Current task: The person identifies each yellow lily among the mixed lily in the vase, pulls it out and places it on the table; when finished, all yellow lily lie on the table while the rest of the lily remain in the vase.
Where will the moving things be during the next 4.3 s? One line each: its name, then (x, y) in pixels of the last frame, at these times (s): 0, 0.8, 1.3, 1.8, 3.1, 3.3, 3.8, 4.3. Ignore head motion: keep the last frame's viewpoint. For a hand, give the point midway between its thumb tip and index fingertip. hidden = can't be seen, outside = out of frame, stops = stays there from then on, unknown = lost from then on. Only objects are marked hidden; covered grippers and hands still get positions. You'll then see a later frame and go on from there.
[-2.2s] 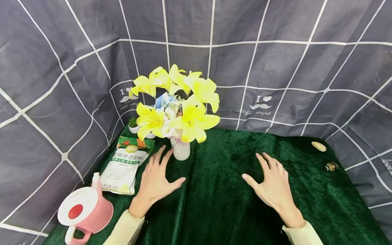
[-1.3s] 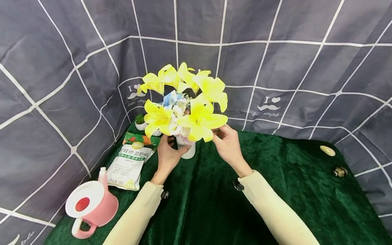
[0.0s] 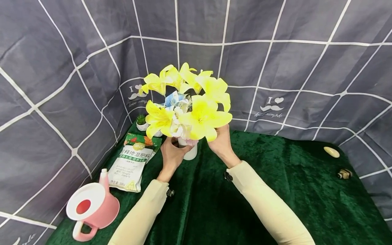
yellow artificial lily: (205, 121) (243, 115) (305, 109) (331, 115) (312, 147) stops
right hand: (203, 124) (231, 114) (283, 112) (324, 129) (315, 158) (318, 156) (290, 133) (228, 120)

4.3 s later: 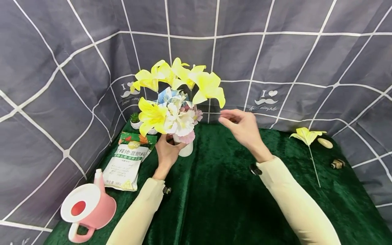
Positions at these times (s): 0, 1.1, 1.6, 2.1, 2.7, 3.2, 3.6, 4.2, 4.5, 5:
yellow artificial lily: (208, 89) (209, 89) (214, 83) (224, 76) (243, 69) (257, 66) (289, 62) (351, 70) (328, 79) (295, 113)
right hand: (222, 115) (198, 105) (202, 100) (209, 93) (222, 85) (234, 81) (260, 76) (311, 87) (312, 101) (298, 129)

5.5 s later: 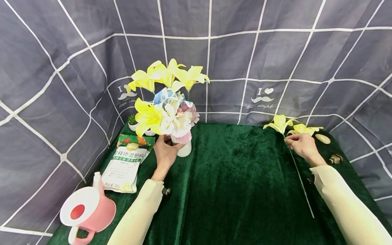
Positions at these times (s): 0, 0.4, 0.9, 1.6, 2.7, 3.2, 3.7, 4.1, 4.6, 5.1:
yellow artificial lily: (189, 79) (189, 79) (189, 79) (189, 79) (189, 79) (191, 79) (196, 75) (202, 69) (206, 64) (201, 63)
right hand: (288, 140) (286, 143) (286, 143) (256, 114) (189, 96) (189, 98) (192, 94) (196, 90) (198, 86) (195, 83)

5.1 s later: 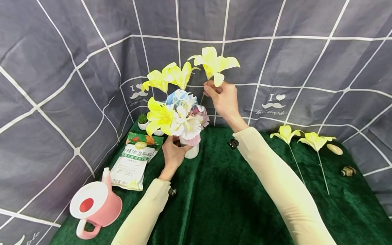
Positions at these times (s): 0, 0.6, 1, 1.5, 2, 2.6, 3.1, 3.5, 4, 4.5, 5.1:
yellow artificial lily: (214, 66) (220, 62) (238, 58) (264, 53) (273, 54) (270, 53) (258, 50) (268, 47) (301, 48) (366, 50) (300, 86)
right hand: (207, 86) (209, 82) (222, 79) (240, 71) (247, 71) (242, 70) (236, 69) (245, 68) (272, 68) (322, 74) (299, 107)

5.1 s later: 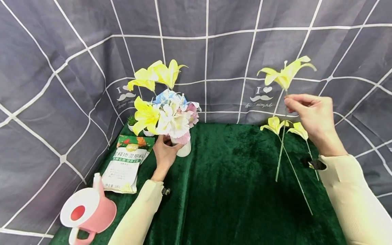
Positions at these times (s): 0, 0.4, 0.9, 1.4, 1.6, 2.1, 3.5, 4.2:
yellow artificial lily: (285, 78) (259, 105) (254, 120) (254, 125) (255, 125) (255, 123) hidden (239, 117)
right hand: (285, 98) (266, 121) (262, 133) (261, 139) (262, 140) (262, 138) (187, 87) (172, 91)

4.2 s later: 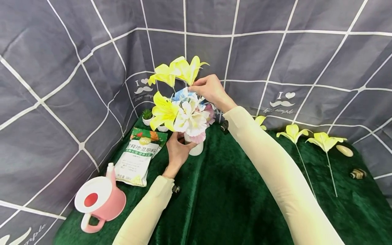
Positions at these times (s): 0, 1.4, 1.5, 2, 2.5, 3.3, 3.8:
yellow artificial lily: (189, 71) (209, 65) (209, 65) (208, 66) (217, 63) (220, 49) (214, 41)
right hand: (191, 89) (207, 83) (207, 83) (206, 84) (212, 83) (215, 71) (210, 65)

